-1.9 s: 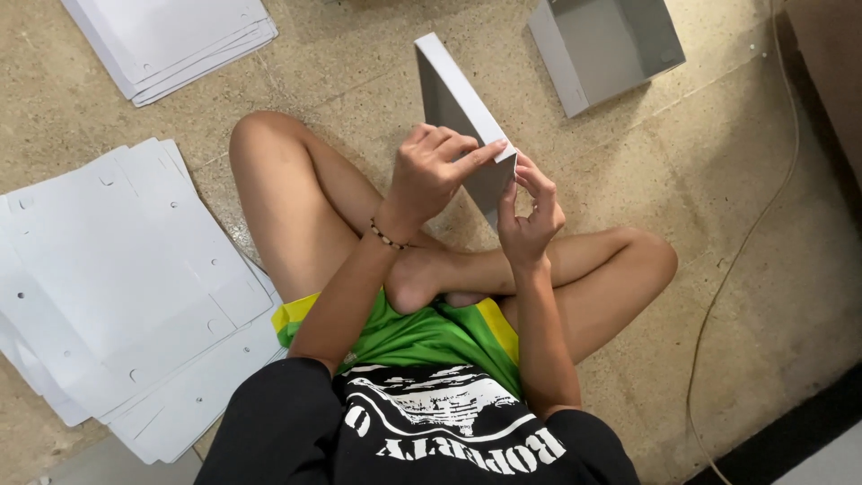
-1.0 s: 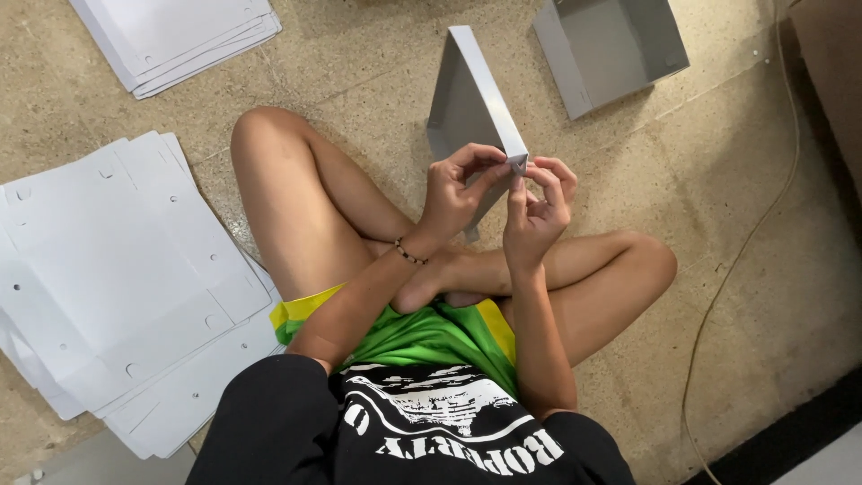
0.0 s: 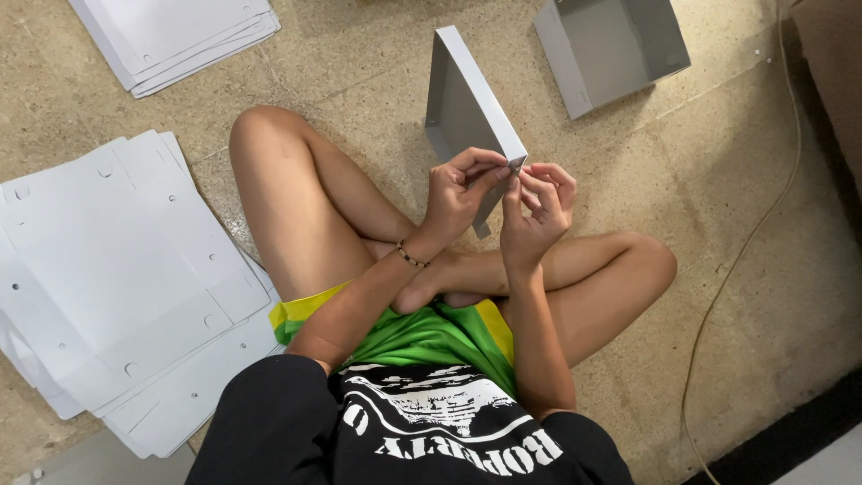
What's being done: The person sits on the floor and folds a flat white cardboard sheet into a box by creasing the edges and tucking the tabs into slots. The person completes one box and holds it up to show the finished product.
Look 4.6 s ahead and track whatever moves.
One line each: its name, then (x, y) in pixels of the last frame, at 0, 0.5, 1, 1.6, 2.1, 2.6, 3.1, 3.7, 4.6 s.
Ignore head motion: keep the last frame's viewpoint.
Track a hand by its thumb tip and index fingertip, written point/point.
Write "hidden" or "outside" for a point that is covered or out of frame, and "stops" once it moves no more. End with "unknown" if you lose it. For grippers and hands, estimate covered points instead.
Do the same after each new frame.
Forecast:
shallow white cardboard box lid: (470, 117) (455, 121) (444, 113) (465, 106) (469, 108) (459, 105) (467, 98) (464, 122) (458, 119)
left hand: (507, 170)/(509, 163) (515, 175)/(508, 155) (447, 110)/(437, 108) (494, 156)/(492, 146) (487, 152)/(485, 146) (496, 162)/(493, 143) (486, 174)/(489, 158) (492, 201)/(502, 166) (490, 185)/(495, 170)
right hand: (515, 177)/(519, 170) (492, 183)/(501, 160) (466, 202)/(485, 161) (480, 198)/(526, 167) (502, 187)/(502, 169) (492, 182)/(487, 174) (499, 190)/(510, 168) (504, 173)/(511, 175) (506, 175)/(498, 182)

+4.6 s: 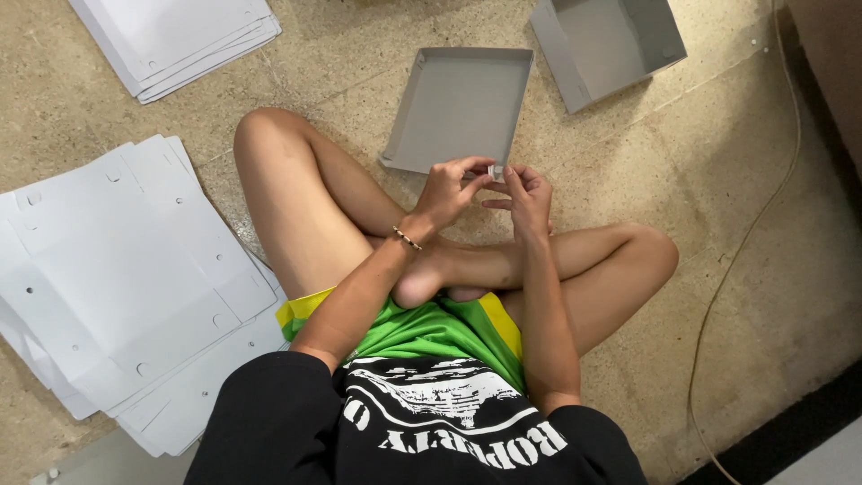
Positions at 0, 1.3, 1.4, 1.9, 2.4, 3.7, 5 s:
shallow white cardboard box lid: (458, 113) (442, 120) (441, 123) (462, 130) (500, 104) (441, 126) (423, 131)
left hand: (491, 177)/(496, 162) (498, 181)/(496, 156) (493, 190)/(494, 159) (480, 200)/(496, 186) (486, 196)/(492, 183) (481, 182)/(485, 176) (492, 142)/(487, 153)
right hand: (506, 167)/(499, 174) (500, 169)/(487, 178) (509, 168)/(490, 186) (500, 163)/(515, 166) (508, 171)/(527, 156) (499, 162)/(523, 155) (500, 173)/(510, 165)

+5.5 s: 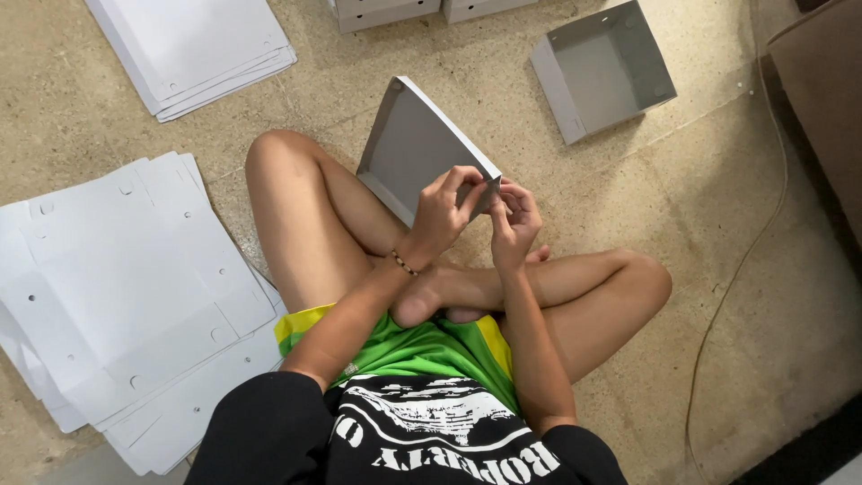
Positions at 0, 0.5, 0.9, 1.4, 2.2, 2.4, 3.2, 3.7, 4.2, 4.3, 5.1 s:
shallow white cardboard box lid: (423, 156) (420, 161) (420, 162) (420, 162) (420, 163) (421, 163) (503, 150) (477, 146) (466, 166) (467, 163) (424, 70)
left hand: (486, 186)/(483, 180) (483, 186)/(484, 182) (485, 188)/(486, 184) (482, 188)/(486, 184) (483, 191)/(491, 185) (485, 192)/(492, 184) (516, 225)/(508, 234) (493, 231)/(488, 235) (469, 251)/(476, 224) (466, 239)/(471, 221) (413, 138)/(411, 136)
right hand: (495, 195)/(499, 187) (497, 193)/(495, 189) (494, 193)/(494, 188) (496, 193)/(493, 187) (493, 194)/(494, 188) (495, 197)/(494, 185) (558, 201)/(539, 173) (510, 190)/(518, 178) (500, 202)/(516, 193) (496, 194)/(515, 186) (568, 142)/(575, 124)

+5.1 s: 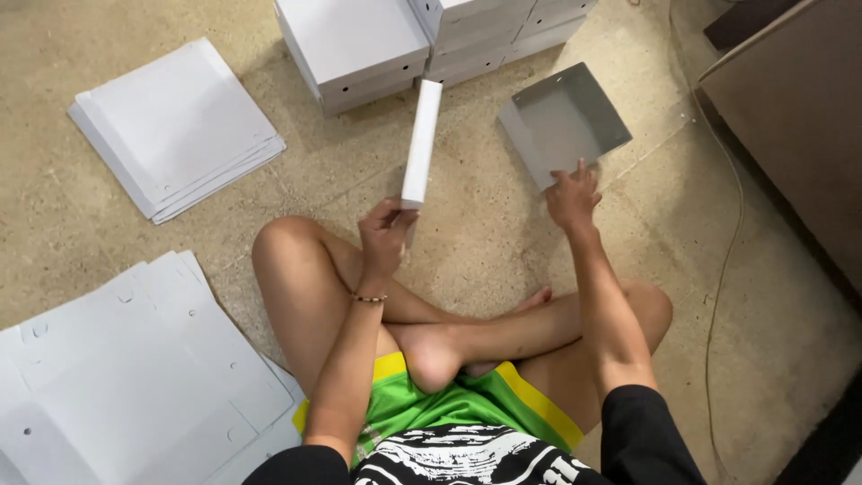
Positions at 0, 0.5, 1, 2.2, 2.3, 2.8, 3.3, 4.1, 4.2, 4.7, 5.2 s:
shallow white cardboard box lid: (419, 151) (385, 174) (483, 244) (472, 198) (472, 200) (466, 201) (460, 206) (457, 200) stops
deep white cardboard box base: (564, 127) (488, 206) (460, 215) stops
left hand: (416, 212)/(414, 210) (289, 196)/(307, 176) (416, 206)/(424, 207) (429, 212)/(406, 194) (430, 214)/(407, 194) (423, 212)/(400, 194) (409, 211)/(392, 200) (407, 229)/(396, 228) (407, 229)/(397, 226) (408, 224)/(393, 214) (401, 223)/(387, 209)
right hand: (551, 190)/(553, 173) (446, 267)/(439, 247) (557, 261)/(541, 250) (528, 215)/(539, 210) (527, 217)/(538, 212) (517, 216)/(527, 212) (508, 232)/(521, 228) (505, 244)/(507, 251) (505, 246)/(506, 250) (500, 245)/(507, 249) (498, 246)/(505, 250)

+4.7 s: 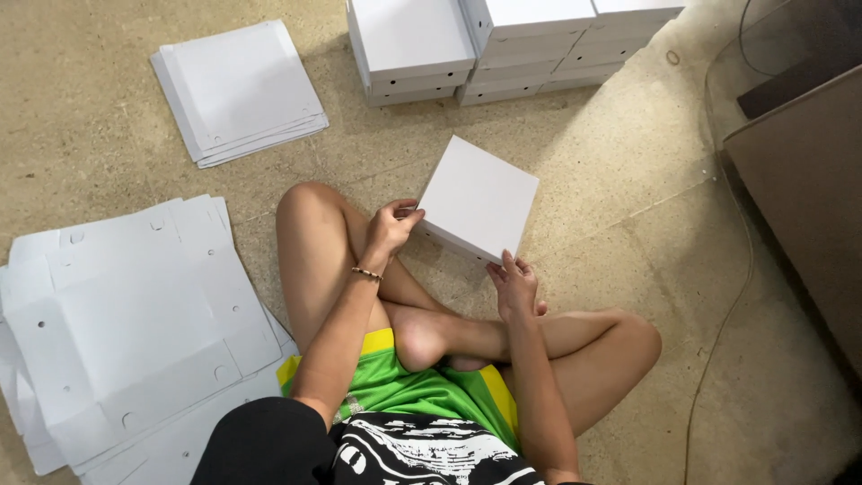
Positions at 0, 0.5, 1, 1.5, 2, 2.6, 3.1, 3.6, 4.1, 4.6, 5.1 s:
left hand: (425, 212)/(413, 202) (418, 213)/(409, 199) (419, 215)/(408, 201) (419, 217)/(411, 202) (417, 219)/(408, 204) (417, 218)/(408, 203) (417, 218)/(409, 205) (417, 218)/(410, 206) (416, 221)/(409, 208) (423, 222)/(408, 210) (469, 224)/(469, 200)
right hand: (506, 250)/(512, 257) (503, 251)/(510, 258) (504, 251)/(510, 256) (505, 252)/(511, 256) (504, 251)/(510, 256) (507, 252)/(510, 253) (507, 251)/(514, 252) (510, 249)/(514, 251) (510, 247)/(511, 250) (509, 250)/(532, 253) (470, 241)/(486, 218)

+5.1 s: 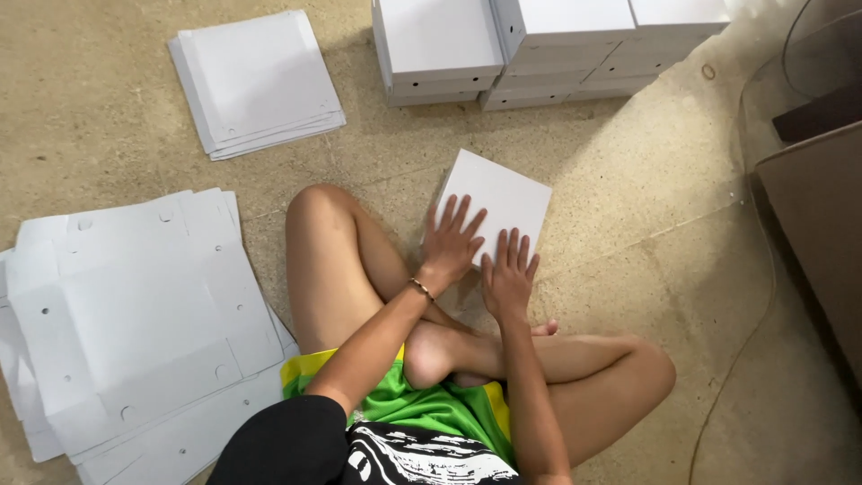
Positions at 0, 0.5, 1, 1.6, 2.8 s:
shallow white cardboard box lid: (493, 212) (491, 210) (516, 203) (535, 187) outside
deep white cardboard box base: (489, 218) (488, 216) (506, 220) (523, 201) (432, 2)
left hand: (485, 239)/(486, 212) (465, 215)/(433, 181) (470, 214)/(457, 166) (500, 223)/(484, 211) (368, 152)/(385, 145)
right hand: (484, 255)/(502, 232) (518, 236)/(543, 241) (510, 264)/(528, 231) (537, 235)/(552, 222) (473, 19)/(476, 45)

